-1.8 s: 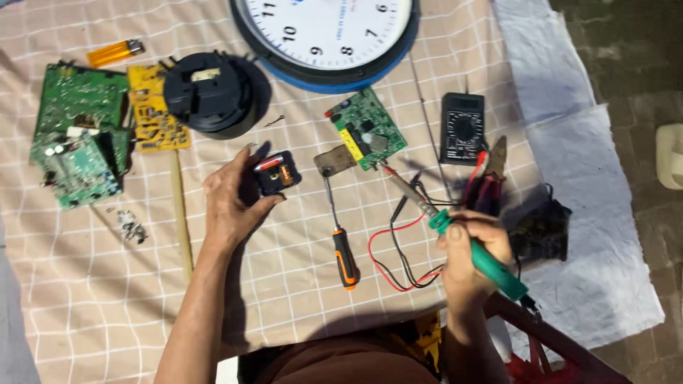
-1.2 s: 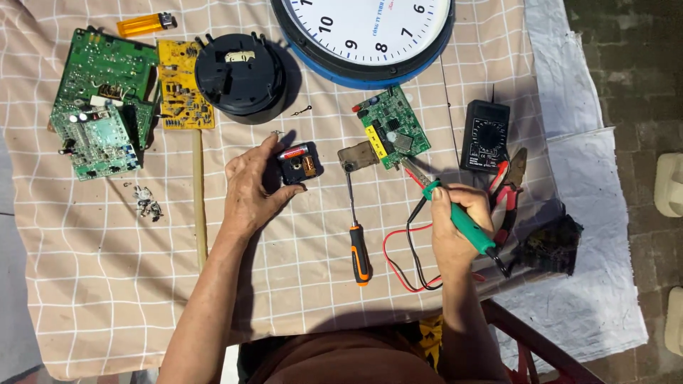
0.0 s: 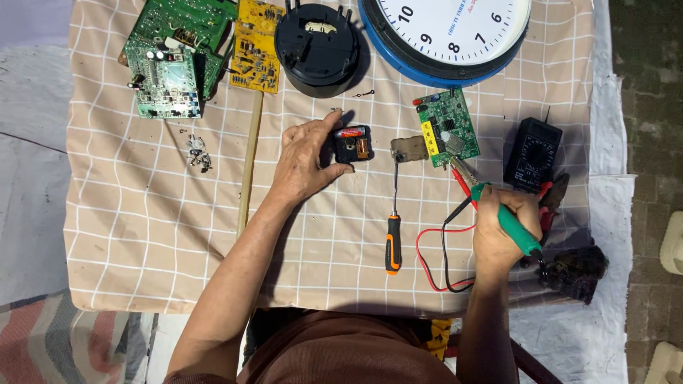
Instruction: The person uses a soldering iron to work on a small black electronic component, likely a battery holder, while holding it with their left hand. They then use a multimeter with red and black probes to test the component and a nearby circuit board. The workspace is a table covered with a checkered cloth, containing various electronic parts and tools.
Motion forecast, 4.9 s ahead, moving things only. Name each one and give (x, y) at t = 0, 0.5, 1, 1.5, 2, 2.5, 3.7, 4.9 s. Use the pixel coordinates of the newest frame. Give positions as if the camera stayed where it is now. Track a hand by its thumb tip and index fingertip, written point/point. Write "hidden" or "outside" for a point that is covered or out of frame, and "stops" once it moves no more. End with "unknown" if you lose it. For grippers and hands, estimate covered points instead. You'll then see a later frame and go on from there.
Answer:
green-handled soldering iron: (487, 199) (481, 210) (391, 211) (384, 203) (400, 208) (503, 208) (498, 196) (452, 139)
right hand: (491, 185)/(495, 198) (487, 199)/(479, 222) (383, 204)/(393, 211) (374, 195)/(383, 200) (392, 204)/(400, 202) (507, 208)/(516, 208) (495, 182)/(500, 190) (479, 131)/(465, 133)

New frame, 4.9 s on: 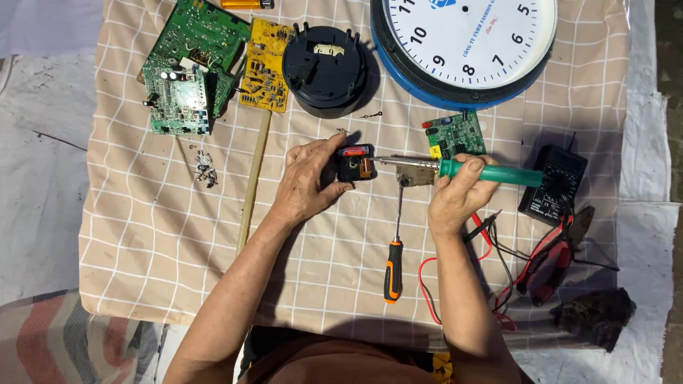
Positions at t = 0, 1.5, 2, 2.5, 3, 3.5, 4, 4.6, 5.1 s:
green-handled soldering iron: (456, 169) (445, 168) (453, 172) (491, 196) (495, 293) (515, 198) (499, 207) (501, 221) (501, 221)
right hand: (484, 162)/(471, 162) (473, 163)/(461, 161) (483, 162)/(469, 165) (532, 192)/(512, 189) (491, 285)/(496, 283) (505, 189)/(523, 186) (482, 238)/(500, 190) (493, 261)/(472, 250) unknown

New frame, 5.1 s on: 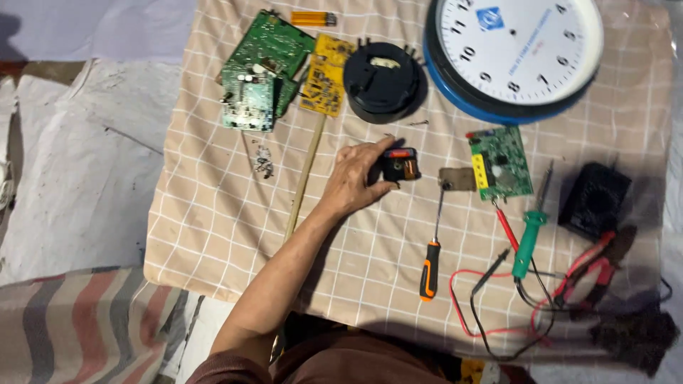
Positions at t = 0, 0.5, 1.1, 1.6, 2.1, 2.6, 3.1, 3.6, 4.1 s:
green-handled soldering iron: (533, 223) (533, 223) (533, 223) (556, 216) (555, 205) (555, 193) stops
red multimeter probe: (507, 227) (507, 227) (507, 227) (507, 227) (507, 227) (513, 228) (516, 236) (477, 183) (468, 160)

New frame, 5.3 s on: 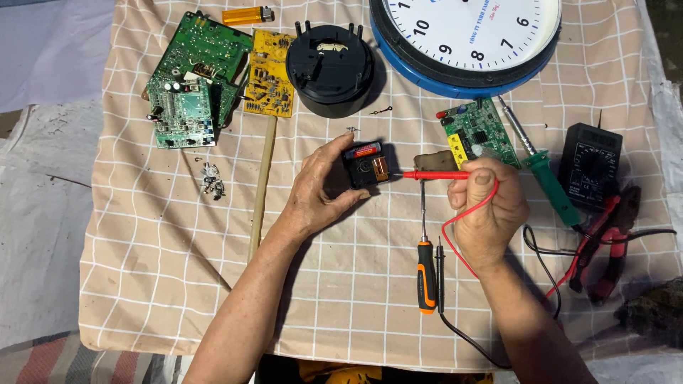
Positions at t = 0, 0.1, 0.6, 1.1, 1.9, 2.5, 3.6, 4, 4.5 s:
small black clock movement with battery: (367, 165) (369, 168) (379, 179) stops
red multimeter probe: (435, 175) (436, 176) (432, 181) (426, 181) (416, 185) (416, 185) (505, 135) (498, 137) (429, 196)
left hand: (367, 195)/(351, 134) (368, 196)/(354, 136) (376, 208)/(365, 148) stops
right hand: (481, 169)/(467, 167) (481, 170)/(468, 168) (467, 173)/(457, 172) (452, 173)/(447, 171) (440, 180)/(436, 175) (440, 180)/(436, 177) (536, 125)/(523, 134) (523, 127)/(519, 129) (449, 198)/(449, 195)

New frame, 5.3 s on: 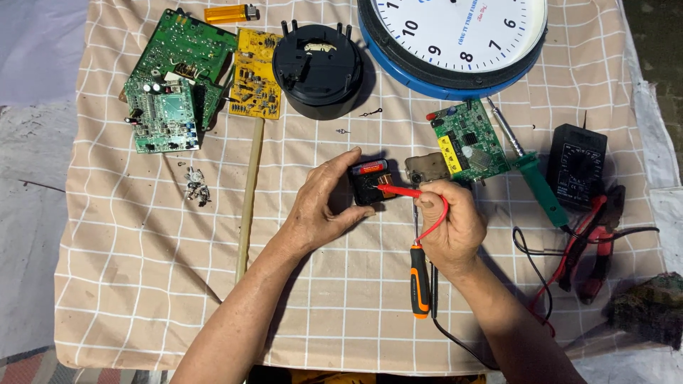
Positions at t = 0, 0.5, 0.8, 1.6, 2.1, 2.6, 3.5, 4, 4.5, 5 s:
red multimeter probe: (406, 191) (452, 162) (489, 133) (403, 195) (440, 169) (481, 130) (468, 131) (415, 188) (403, 191) (401, 190)
right hand: (427, 191)/(426, 186) (484, 162)/(475, 166) (509, 130)/(507, 126) (424, 196)/(424, 192) (466, 171)/(461, 169) (499, 131)/(501, 125) (474, 135)/(484, 126) (428, 189)/(431, 185) (418, 194)/(419, 187) (416, 195)/(419, 188)

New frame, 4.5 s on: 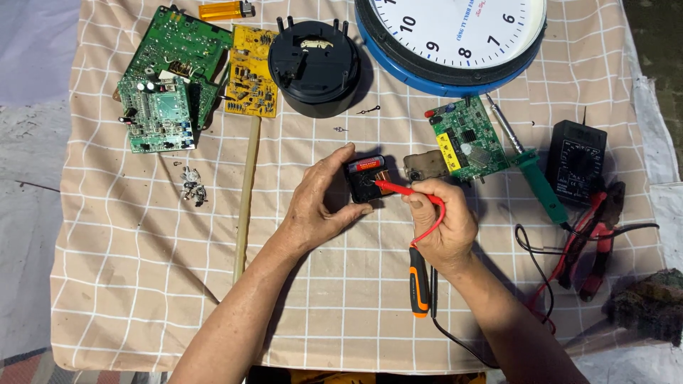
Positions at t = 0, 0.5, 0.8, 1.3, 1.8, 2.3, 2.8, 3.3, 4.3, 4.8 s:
red multimeter probe: (400, 189) (398, 188) (402, 189) (487, 126) (470, 127) (468, 128) (435, 172) (403, 187) (403, 188) (482, 125)
right hand: (415, 192)/(416, 185) (413, 193)/(416, 186) (418, 193)/(420, 189) (503, 127)/(503, 119) (481, 129)/(484, 121) (478, 130)/(480, 123) (460, 172)/(457, 172) (422, 187)/(419, 181) (418, 185)/(418, 182) (495, 129)/(498, 122)

